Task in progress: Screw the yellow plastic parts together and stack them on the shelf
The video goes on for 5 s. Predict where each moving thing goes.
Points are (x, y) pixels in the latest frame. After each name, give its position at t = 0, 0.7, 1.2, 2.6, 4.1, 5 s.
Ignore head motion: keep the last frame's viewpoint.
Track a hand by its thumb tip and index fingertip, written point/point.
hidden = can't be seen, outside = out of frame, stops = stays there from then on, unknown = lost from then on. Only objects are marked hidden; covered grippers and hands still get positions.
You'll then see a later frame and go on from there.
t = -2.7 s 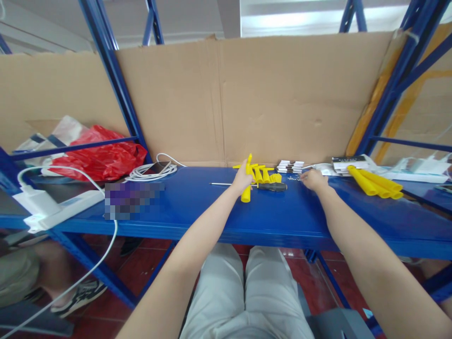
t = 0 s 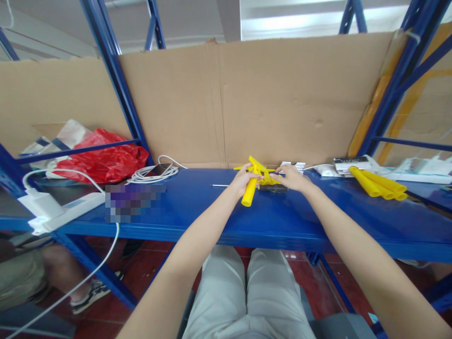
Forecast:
black and yellow screwdriver: (261, 187) (274, 170) hidden (305, 162) (296, 158) (294, 155)
left hand: (261, 177)/(255, 161) (250, 171)/(243, 158) (251, 175)/(245, 162) (255, 180)/(254, 166) (253, 176)/(248, 164) (249, 180)/(244, 163)
right hand: (269, 176)/(273, 174) (286, 164)/(292, 166) unknown

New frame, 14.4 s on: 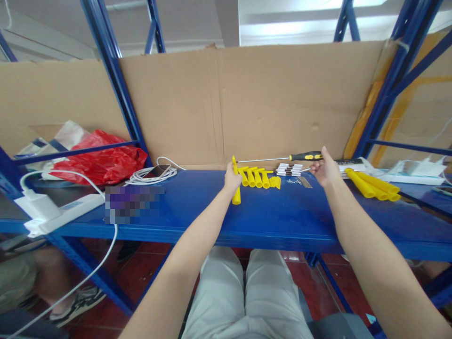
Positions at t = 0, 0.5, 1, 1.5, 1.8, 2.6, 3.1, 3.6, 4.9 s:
yellow plastic T-shaped handle: (237, 183) (237, 183) (238, 183) (237, 184) (241, 187) (246, 190) stops
black and yellow screwdriver: (283, 158) (283, 157) (291, 166) (283, 172) (278, 176) (275, 188) (274, 188) (269, 187) (269, 187)
left hand: (242, 175)/(236, 160) (243, 174)/(236, 160) (244, 177)/(237, 161) (241, 178)/(237, 161) (244, 180)/(245, 166) (249, 181)/(249, 171) (251, 183)/(244, 173) (242, 175)/(243, 169) (247, 178)/(250, 173)
right hand: (321, 142)/(321, 157) (322, 141)/(319, 157) (327, 147)/(328, 157) (316, 152)/(318, 158) (302, 159)/(306, 165) (291, 181)/(298, 180) (296, 180)/(298, 185) (300, 177)/(300, 176) (291, 165)/(298, 163)

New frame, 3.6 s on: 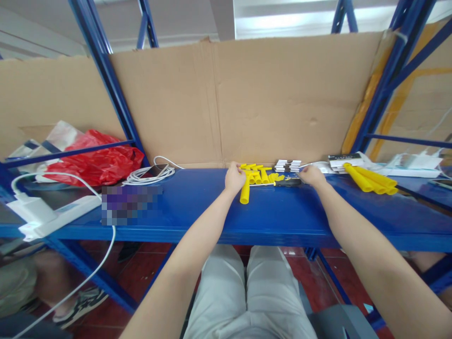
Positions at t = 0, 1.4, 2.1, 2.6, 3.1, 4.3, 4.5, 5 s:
yellow plastic T-shaped handle: (246, 188) (246, 190) (247, 190) (246, 188) (248, 189) (252, 175) (257, 179) (260, 185)
black and white label card with hole: hidden (285, 163) (285, 154) (285, 146) (283, 146) (247, 166) (248, 165) (252, 159)
left hand: (240, 173)/(241, 167) (246, 175)/(249, 170) (244, 175)/(246, 170) (241, 173)/(241, 173) (249, 180)/(250, 182) (241, 162)/(241, 162) (246, 164)/(246, 164) (240, 156)/(248, 160)
right hand: (299, 174)/(298, 173) (289, 162)/(296, 159) unknown

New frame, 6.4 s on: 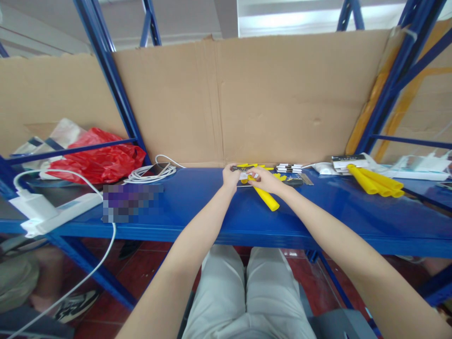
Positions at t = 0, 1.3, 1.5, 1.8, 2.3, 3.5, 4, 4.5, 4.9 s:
yellow plastic T-shaped handle: (261, 191) (305, 173) (326, 179) (345, 184) (362, 189) stops
black and white label card with hole: (244, 168) (295, 149) (316, 160) (326, 171) (329, 175) (333, 177) stops
yellow plastic T-shaped handle: hidden (243, 175) (243, 175) (243, 175) (243, 174) (240, 171) (247, 164) (272, 166) (262, 168)
left hand: (240, 173)/(238, 165) (243, 168)/(235, 157) (244, 169)/(237, 159) (244, 170)/(239, 160) (245, 176)/(246, 168) (237, 172)/(235, 169) (236, 162)/(237, 160) (260, 176)/(264, 167) (256, 179)/(257, 171)
right hand: (249, 181)/(245, 176) (289, 161)/(284, 159) (314, 169)/(309, 169) (327, 179)/(324, 177) (336, 180)/(331, 178) (294, 154)/(289, 155) (285, 160)/(282, 158) (292, 157)/(289, 155) (273, 160)/(271, 159)

